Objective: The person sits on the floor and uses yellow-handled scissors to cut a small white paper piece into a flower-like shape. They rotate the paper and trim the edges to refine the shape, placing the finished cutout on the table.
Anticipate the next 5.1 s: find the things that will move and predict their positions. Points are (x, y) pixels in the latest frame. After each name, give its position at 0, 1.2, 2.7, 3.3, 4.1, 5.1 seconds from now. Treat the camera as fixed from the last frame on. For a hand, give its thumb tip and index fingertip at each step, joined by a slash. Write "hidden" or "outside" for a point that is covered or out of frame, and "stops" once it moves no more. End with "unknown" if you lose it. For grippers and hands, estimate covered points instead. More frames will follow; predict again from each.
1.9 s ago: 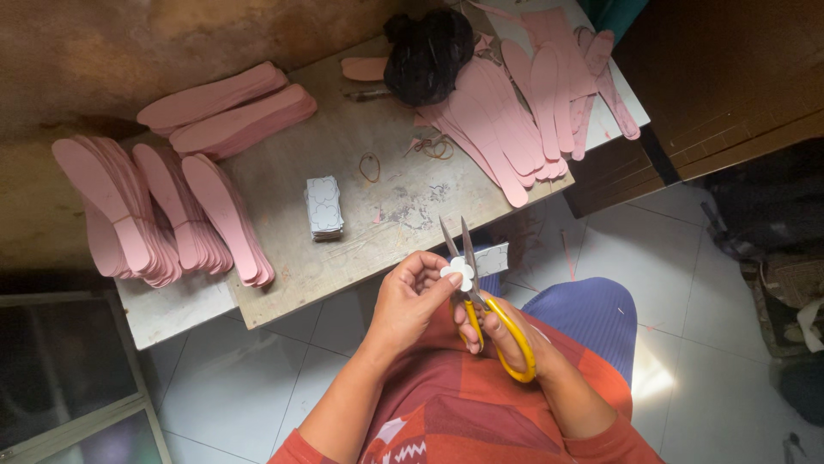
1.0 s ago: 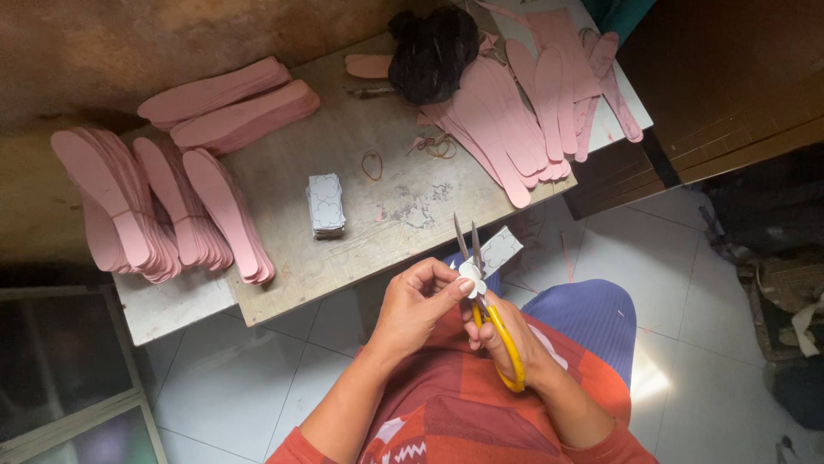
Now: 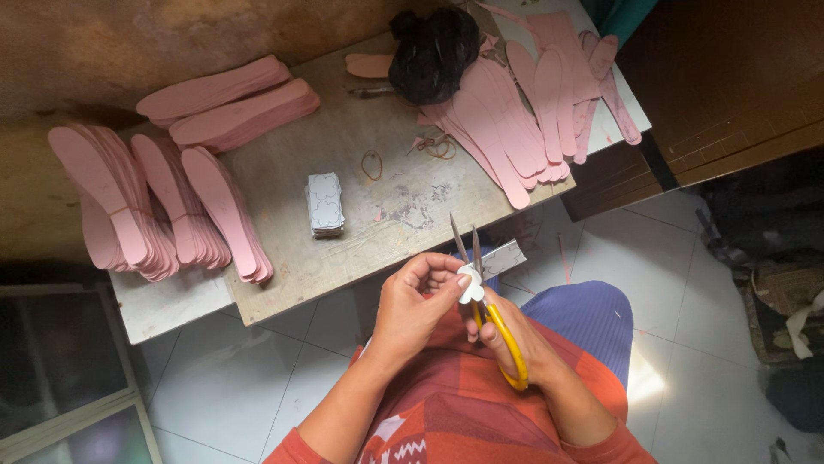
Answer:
yellow-handled scissors: (482, 302) (460, 277) (441, 262) (441, 262) (438, 262) (438, 219)
white paper flower cutout: (470, 285) (434, 249) (412, 235) (411, 234) (410, 238) (394, 198)
white paper piece with traced outlines: (502, 259) (473, 237) (453, 238) (453, 236) (448, 234) hidden
left hand: (465, 279)/(462, 270) (436, 249)/(425, 220) (416, 234)/(403, 209) (414, 235)/(401, 208) (413, 238)/(403, 212) (394, 198)/(383, 178)
right hand: (487, 329)/(458, 302) (466, 296)/(447, 297) (447, 277)/(435, 287) (450, 276)/(439, 291) (446, 276)/(433, 287) (428, 219)/(427, 246)

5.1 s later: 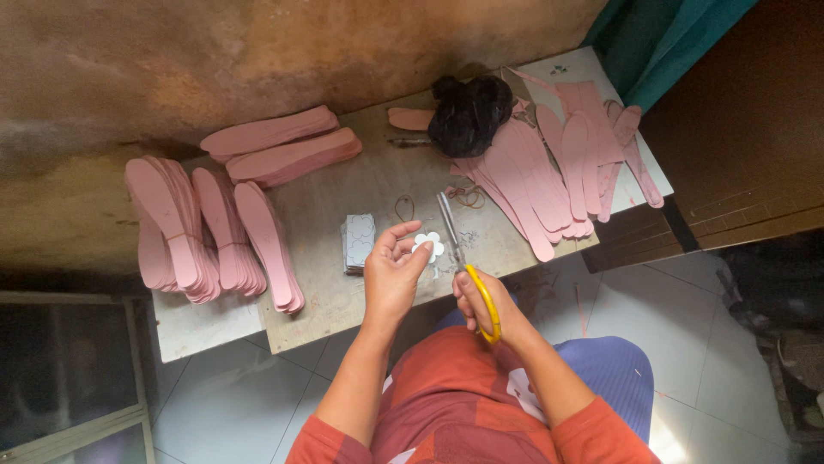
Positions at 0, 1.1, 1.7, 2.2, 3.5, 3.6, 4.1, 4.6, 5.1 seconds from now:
yellow-handled scissors: (467, 268) (490, 322) (490, 328) (491, 328) (492, 337) stops
white paper flower cutout: (427, 246) (445, 263) (461, 283) (461, 285) (473, 307) stops
left hand: (428, 246)/(418, 226) (444, 272)/(427, 246) (459, 291)/(449, 268) (460, 294)/(449, 271) (470, 300)/(470, 297) stops
right hand: (459, 268)/(455, 293) (496, 331)/(474, 343) (490, 339)/(476, 349) (486, 339)/(483, 355) (499, 359)/(475, 355) (499, 360)/(476, 356) (497, 362)/(482, 359) stops

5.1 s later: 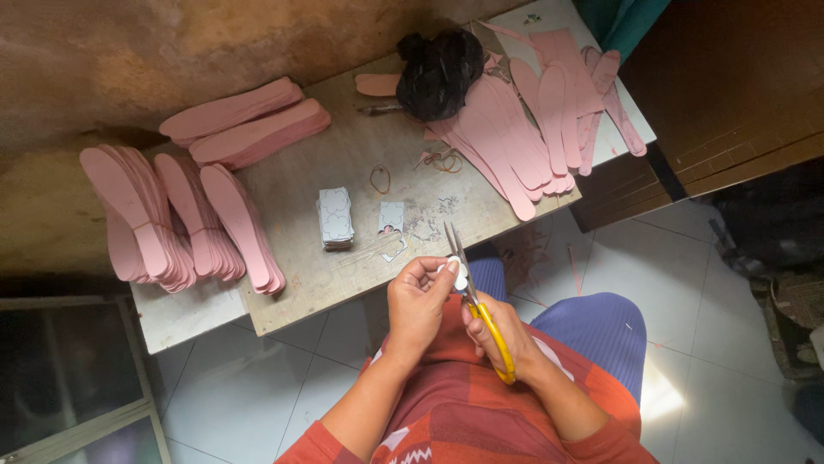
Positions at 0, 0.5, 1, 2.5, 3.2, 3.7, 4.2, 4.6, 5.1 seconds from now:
white paper flower cutout: (456, 273) (460, 278) (455, 281) (450, 283) (399, 252) (426, 273) stops
left hand: (452, 266)/(451, 264) (457, 271)/(458, 269) (453, 273)/(453, 268) (448, 274)/(448, 273) (394, 245)/(396, 239) (428, 267)/(416, 245) (435, 273)/(421, 250) stops
right hand: (473, 324)/(469, 323) (482, 323)/(459, 311) (478, 324)/(469, 324) (474, 327)/(464, 324) (458, 313)/(468, 324) (459, 326)/(459, 331) stops

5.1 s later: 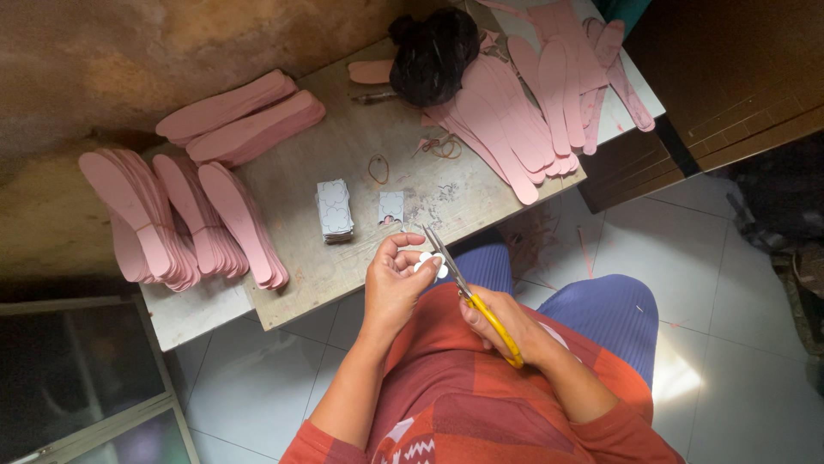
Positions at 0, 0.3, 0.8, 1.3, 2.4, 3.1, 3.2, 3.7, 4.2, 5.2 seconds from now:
yellow-handled scissors: (467, 293) (467, 293) (480, 278) (482, 275) (467, 291) (464, 296) (465, 294) (485, 296) stops
white paper flower cutout: (431, 266) (431, 265) (414, 233) (421, 224) (459, 205) stops
white paper piece with traced outlines: (390, 205) (390, 205) (390, 205) (390, 205) hidden (408, 214) (412, 216) (455, 248) stops
left hand: (436, 261)/(422, 240) (435, 260)/(422, 240) (416, 232)/(400, 206) (421, 213)/(417, 199) (397, 208)/(393, 177) (402, 209)/(387, 201) (408, 224)/(384, 208) (454, 258)/(443, 249) (462, 264)/(448, 255) (456, 261)/(444, 249)
right hand: (463, 310)/(473, 319) (462, 305)/(471, 319) (473, 288)/(476, 307) (474, 284)/(474, 304) (453, 303)/(481, 303) (464, 313)/(474, 321) (462, 315)/(467, 316) (478, 311)/(470, 309) (478, 308)/(475, 316) (480, 311)/(479, 319)

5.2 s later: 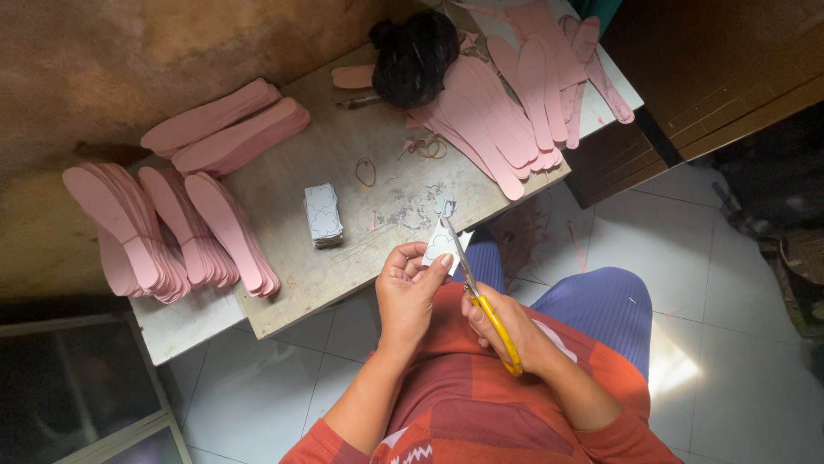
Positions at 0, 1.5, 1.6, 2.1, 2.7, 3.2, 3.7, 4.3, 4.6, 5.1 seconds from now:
white paper piece with traced outlines: (444, 249) (449, 254) (449, 254) (445, 257) (451, 260) (463, 266) (465, 269) stops
left hand: (444, 259)/(432, 248) (450, 263)/(439, 246) (447, 264)/(437, 245) (441, 267)/(431, 248) (442, 260)/(435, 249) (467, 278)/(467, 275) (470, 278)/(471, 279) (466, 267)/(464, 263) (469, 274)/(471, 273) (462, 274)/(461, 270)
right hand: (469, 307)/(469, 315) (473, 308)/(471, 316) (474, 309)/(473, 318) (471, 309)/(478, 323) (478, 311)/(461, 316) (493, 309)/(465, 306) (490, 310)/(462, 301) (487, 310)/(467, 299) (492, 317)/(469, 277) (491, 314)/(469, 309)

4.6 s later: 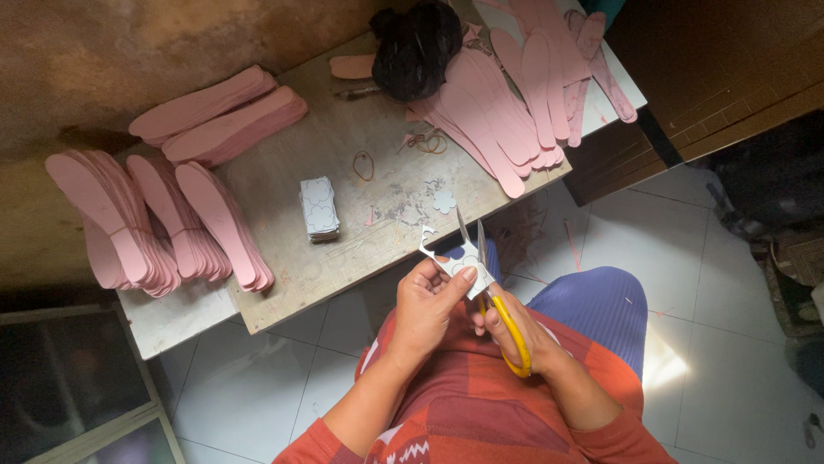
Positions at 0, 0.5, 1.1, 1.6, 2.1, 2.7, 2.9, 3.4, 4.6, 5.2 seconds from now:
white paper piece with traced outlines: (467, 272) (464, 271) (455, 265) (458, 269) (453, 264) (444, 260) (446, 256) stops
left hand: (468, 272)/(470, 271) (460, 272)/(459, 268) (453, 264)/(452, 258) (458, 264)/(458, 260) (451, 263)/(447, 252) (441, 255)/(439, 242) (455, 261)/(445, 240) (457, 266)/(446, 241) (455, 262)/(435, 233) (449, 260)/(425, 227)
right hand: (491, 316)/(467, 275) (490, 313)/(467, 307) (485, 310)/(475, 316) (485, 308)/(459, 292) (483, 307)/(472, 316) stops

